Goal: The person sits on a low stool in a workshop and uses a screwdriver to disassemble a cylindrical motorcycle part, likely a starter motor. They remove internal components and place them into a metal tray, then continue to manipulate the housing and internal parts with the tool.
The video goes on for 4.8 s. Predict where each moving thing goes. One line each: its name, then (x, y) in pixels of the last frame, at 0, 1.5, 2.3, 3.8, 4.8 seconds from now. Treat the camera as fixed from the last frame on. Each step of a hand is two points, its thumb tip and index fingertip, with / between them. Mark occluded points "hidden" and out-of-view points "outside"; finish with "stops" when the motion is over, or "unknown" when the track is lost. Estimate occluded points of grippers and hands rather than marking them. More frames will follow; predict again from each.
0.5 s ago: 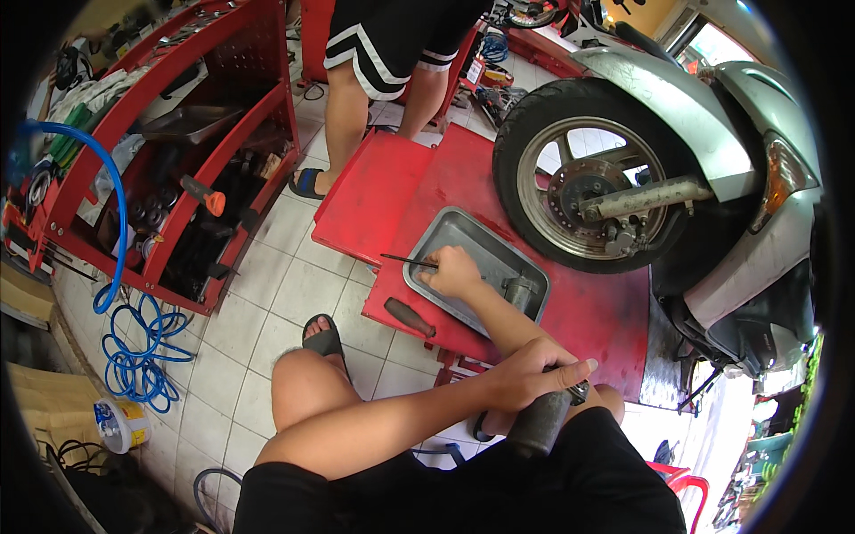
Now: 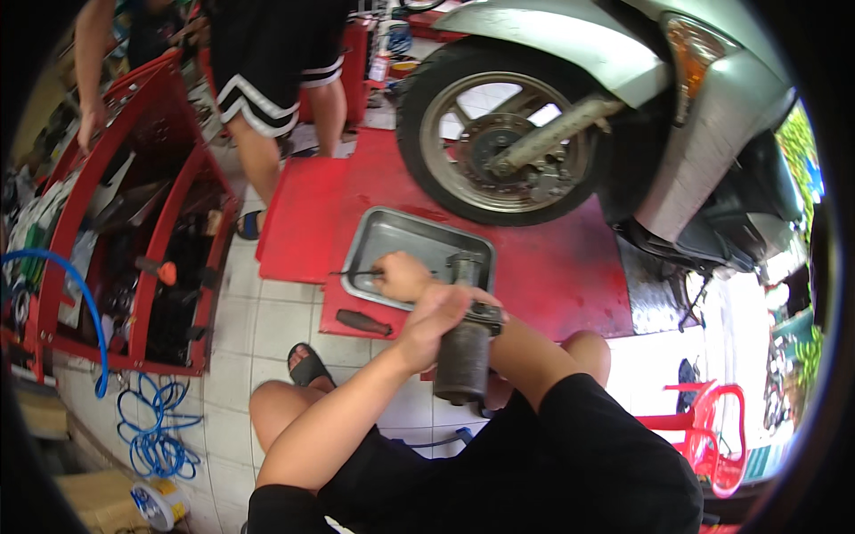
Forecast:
grey cylindrical starter motor: (465, 352) (457, 350) (460, 350) (470, 371) (467, 346)
long thin black screwdriver shaft: (370, 274) (475, 301) (493, 351) (518, 377) (510, 358)
left hand: (465, 293)/(505, 316) (438, 294)/(455, 322) (449, 303)/(455, 321) (458, 319)/(477, 344) (457, 296)/(461, 316)
right hand: (377, 281)/(375, 272) (474, 330)/(470, 312) (473, 344)/(474, 333) (484, 374)/(477, 364) (473, 340)/(478, 327)

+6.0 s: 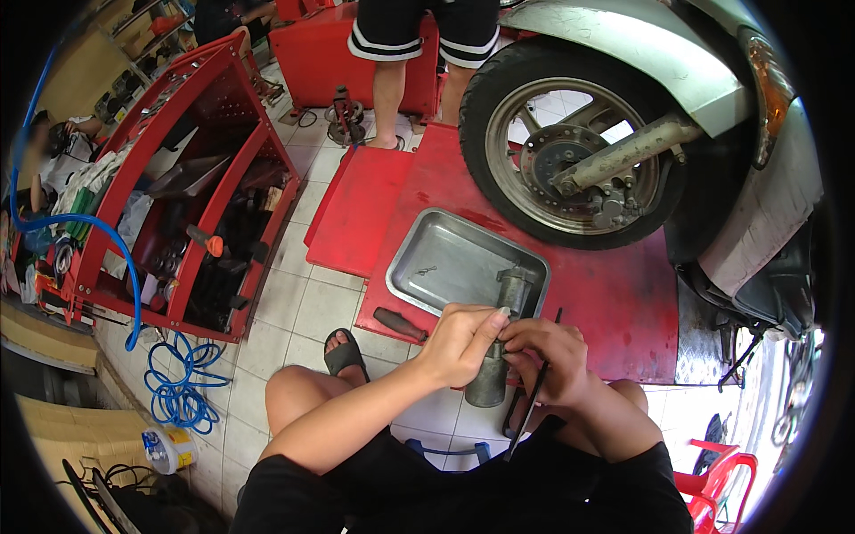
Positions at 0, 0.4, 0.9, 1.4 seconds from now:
grey cylindrical starter motor: (488, 370) (487, 371) (482, 365) (453, 361)
long thin black screwdriver shaft: (537, 386) (535, 377) (525, 374) hidden
left hand: (502, 313)/(500, 334) (502, 312)/(501, 334) (494, 308)/(494, 326) (448, 290)/(457, 298)
right hand: (501, 359)/(513, 343) (502, 360)/(514, 344) (498, 349)/(512, 335) (465, 350)/(468, 321)

